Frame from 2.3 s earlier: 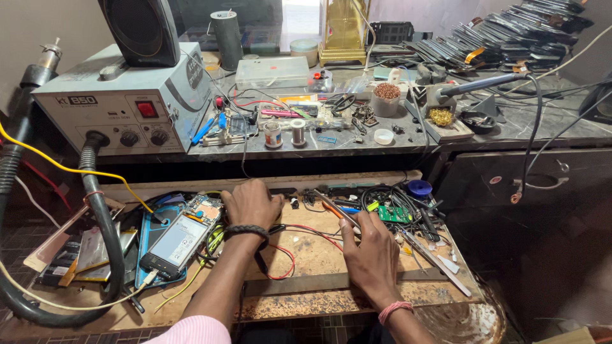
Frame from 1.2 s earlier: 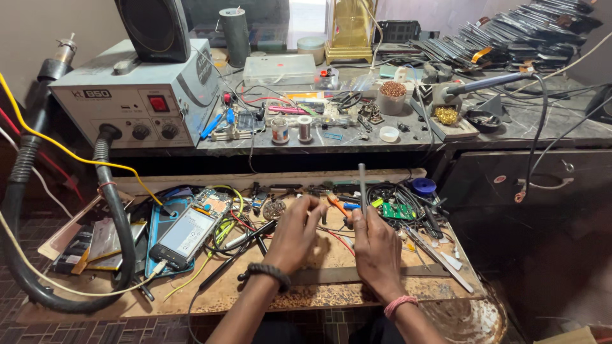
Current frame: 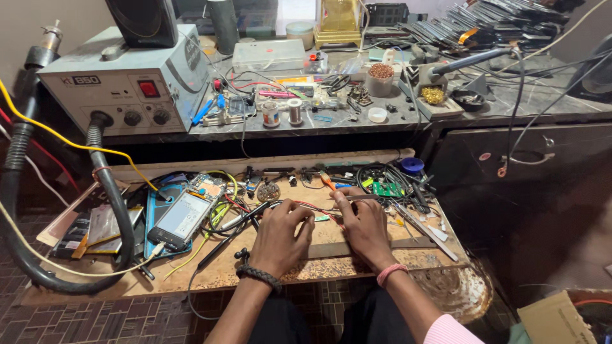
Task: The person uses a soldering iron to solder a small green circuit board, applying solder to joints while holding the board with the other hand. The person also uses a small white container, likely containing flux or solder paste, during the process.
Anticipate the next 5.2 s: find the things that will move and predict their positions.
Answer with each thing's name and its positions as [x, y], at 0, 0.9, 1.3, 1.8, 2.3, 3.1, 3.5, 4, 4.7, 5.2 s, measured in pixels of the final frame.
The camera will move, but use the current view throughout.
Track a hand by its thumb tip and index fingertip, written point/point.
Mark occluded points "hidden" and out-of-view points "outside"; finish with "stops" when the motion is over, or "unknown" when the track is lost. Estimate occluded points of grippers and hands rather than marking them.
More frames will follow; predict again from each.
metal tweezers: [357, 198] [355, 209] [355, 212] [351, 213] [348, 217] [349, 217] [349, 217] [348, 215] stops
right hand: [340, 193]/[334, 198] [336, 203]/[331, 194] [330, 213]/[328, 206] [332, 218]/[330, 211] stops

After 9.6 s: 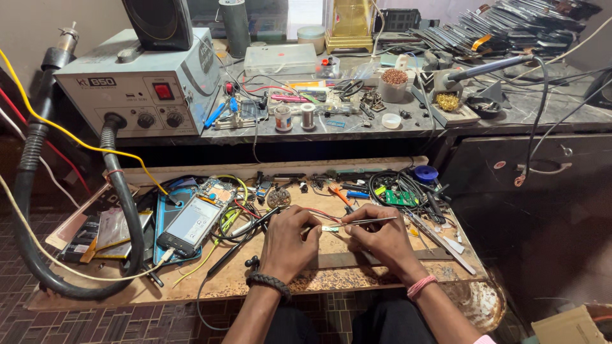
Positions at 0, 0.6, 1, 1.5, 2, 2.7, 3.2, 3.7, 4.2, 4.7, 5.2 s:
right hand: [346, 229]/[343, 222] [344, 230]/[341, 225] [346, 228]/[341, 224] [344, 228]/[341, 226] [344, 228]/[341, 223] [342, 230]/[339, 224] [343, 228]/[339, 224] [343, 228]/[340, 225] [342, 230]/[340, 223] [343, 230]/[340, 225] [356, 222]/[352, 217]

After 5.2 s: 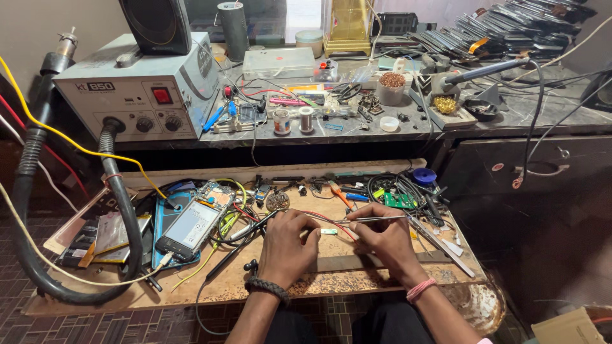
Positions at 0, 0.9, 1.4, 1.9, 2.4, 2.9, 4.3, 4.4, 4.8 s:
metal tweezers: [375, 219] [359, 227] stops
right hand: [354, 225]/[350, 220] [342, 234]/[339, 229] stops

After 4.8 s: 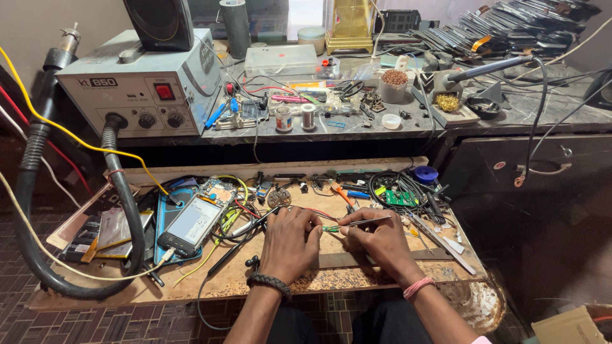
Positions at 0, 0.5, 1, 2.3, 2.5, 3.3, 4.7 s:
metal tweezers: [362, 222] [363, 221] [362, 223] [377, 214] [377, 212] [372, 221] [375, 218]
right hand: [343, 229]/[339, 226] [345, 228]/[342, 225] [343, 231]/[341, 225] [353, 216]/[351, 210] [353, 216]/[352, 212] [352, 224]/[350, 222] [356, 222]/[353, 219]

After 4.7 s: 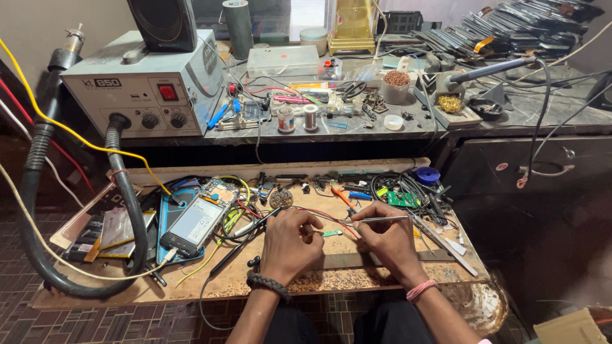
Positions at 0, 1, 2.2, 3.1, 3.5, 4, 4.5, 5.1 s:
metal tweezers: [377, 219] [386, 206] [356, 205] stops
left hand: [314, 232]/[317, 230] [319, 231]/[314, 237] [319, 228]/[314, 236] [323, 232]/[315, 238] [317, 229]/[318, 227] [317, 238]/[322, 225] [319, 237]/[316, 241] [322, 238]/[315, 242]
right hand: [357, 222]/[354, 220] [383, 200]/[377, 193] [363, 231]/[365, 230] [345, 215]/[353, 219] [342, 222]/[343, 204] [332, 232]/[332, 227] [333, 233]/[334, 230] [333, 235]/[334, 232]

